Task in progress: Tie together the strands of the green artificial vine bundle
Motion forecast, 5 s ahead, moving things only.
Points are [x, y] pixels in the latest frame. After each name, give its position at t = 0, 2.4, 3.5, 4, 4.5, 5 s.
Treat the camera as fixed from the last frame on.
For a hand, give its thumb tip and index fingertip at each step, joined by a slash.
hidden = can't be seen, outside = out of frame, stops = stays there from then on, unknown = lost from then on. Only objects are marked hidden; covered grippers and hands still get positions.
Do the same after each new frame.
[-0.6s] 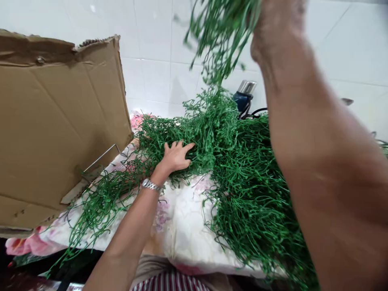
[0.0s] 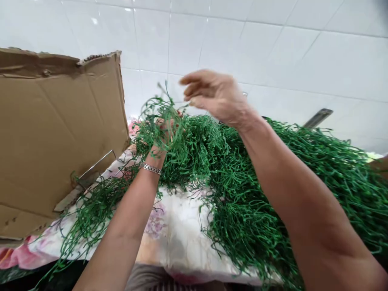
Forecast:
large bunch of green artificial vines: [165, 125] [110, 182] hidden hidden hidden hidden
small bunch of green vine strands: hidden hidden hidden hidden [189, 227] [154, 239]
left hand: [177, 109]/[182, 112] [106, 187]/[119, 185] [107, 198]/[117, 182] [110, 222]/[116, 206] [142, 246]/[149, 228] [164, 219]/[166, 212]

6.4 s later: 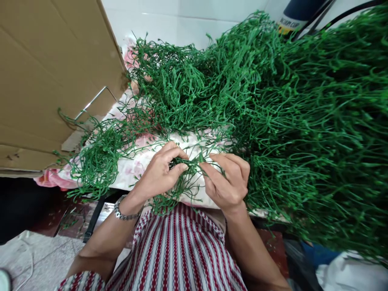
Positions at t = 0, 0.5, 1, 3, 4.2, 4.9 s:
small bunch of green vine strands: [181, 179] [177, 177] [152, 164] [141, 162] [177, 188] [174, 198]
left hand: [184, 164]/[187, 161] [176, 155]/[176, 151] [123, 120]/[114, 119] [144, 151]/[141, 149] [179, 181]/[184, 179] [179, 195]/[171, 203]
right hand: [207, 167]/[200, 165] [195, 171]/[192, 167] [209, 163]/[206, 161] [208, 143]/[207, 135] [190, 185]/[188, 177] [188, 193]/[189, 198]

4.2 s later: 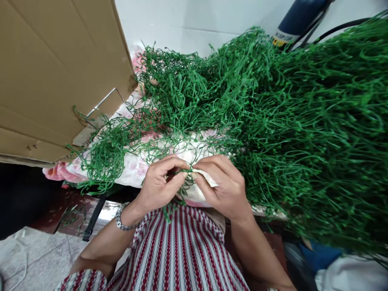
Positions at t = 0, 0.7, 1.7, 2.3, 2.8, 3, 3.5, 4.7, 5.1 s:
small bunch of green vine strands: [184, 178] [179, 189] [182, 187] [181, 184] [181, 193] [182, 200] [187, 183] [200, 161] [202, 163]
left hand: [185, 172]/[190, 170] [184, 186]/[177, 193] [182, 188]/[181, 194] [182, 179]/[183, 175] [185, 191]/[177, 198] [186, 195]/[176, 201] [187, 178]/[182, 185] [206, 146]/[202, 154] [208, 147]/[205, 152]
right hand: [195, 175]/[194, 168] [193, 184]/[193, 190] [189, 190]/[188, 193] [183, 184]/[183, 177] [186, 196]/[190, 202] [191, 198]/[192, 203] [186, 184]/[186, 179] [202, 158]/[204, 152] [204, 157]/[206, 158]

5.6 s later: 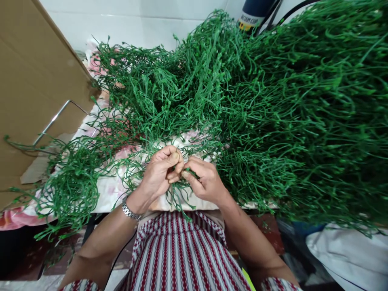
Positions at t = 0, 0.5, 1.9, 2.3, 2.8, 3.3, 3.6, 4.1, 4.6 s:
small bunch of green vine strands: [181, 178] [181, 176] [183, 191] [174, 193] [174, 186] [179, 175] [180, 176] [180, 180] [163, 188]
left hand: [180, 151]/[177, 158] [178, 150]/[177, 157] [185, 195]/[173, 203] [182, 188]/[165, 192] [181, 180]/[172, 186] [182, 162]/[177, 164] [182, 160]/[176, 165] [179, 171]/[171, 179] [173, 172]/[173, 179]
right hand: [183, 173]/[185, 179] [230, 156]/[227, 159] [186, 196]/[191, 197] [183, 193]/[193, 197] [189, 176]/[198, 183] [186, 159]/[185, 164] [178, 170]/[184, 170] [182, 177]/[186, 178] [195, 182]/[195, 190]

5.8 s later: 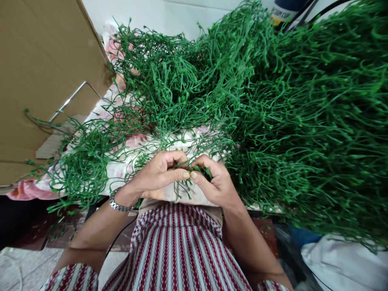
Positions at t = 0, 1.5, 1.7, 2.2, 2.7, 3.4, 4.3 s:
small bunch of green vine strands: [187, 175] [186, 181] [186, 188] [187, 189] [189, 178] [190, 187] [187, 175]
left hand: [192, 172]/[182, 172] [188, 183]/[172, 185] [188, 188]/[175, 190] [185, 187]/[177, 191] [188, 180]/[174, 186] [188, 181]/[169, 186] [184, 165]/[182, 174]
right hand: [191, 173]/[190, 170] [189, 187]/[196, 191] [189, 189]/[198, 197] [194, 187]/[196, 196] [197, 170]/[196, 178] [183, 188]/[193, 191] [178, 183]/[184, 182]

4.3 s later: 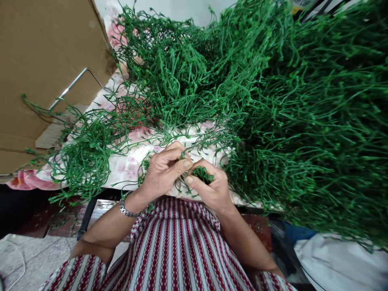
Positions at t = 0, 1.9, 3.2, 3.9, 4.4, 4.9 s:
small bunch of green vine strands: [194, 171] [178, 163] hidden hidden hidden hidden
green artificial vine sprig: hidden hidden [218, 258] [190, 215] [165, 181] [176, 172]
left hand: [192, 161]/[189, 170] [189, 168]/[196, 171] [161, 153]/[173, 150] [177, 188]/[188, 179] [136, 158]/[149, 161] [160, 190]/[167, 185]
right hand: [183, 178]/[190, 177] [196, 197]/[194, 167] unknown

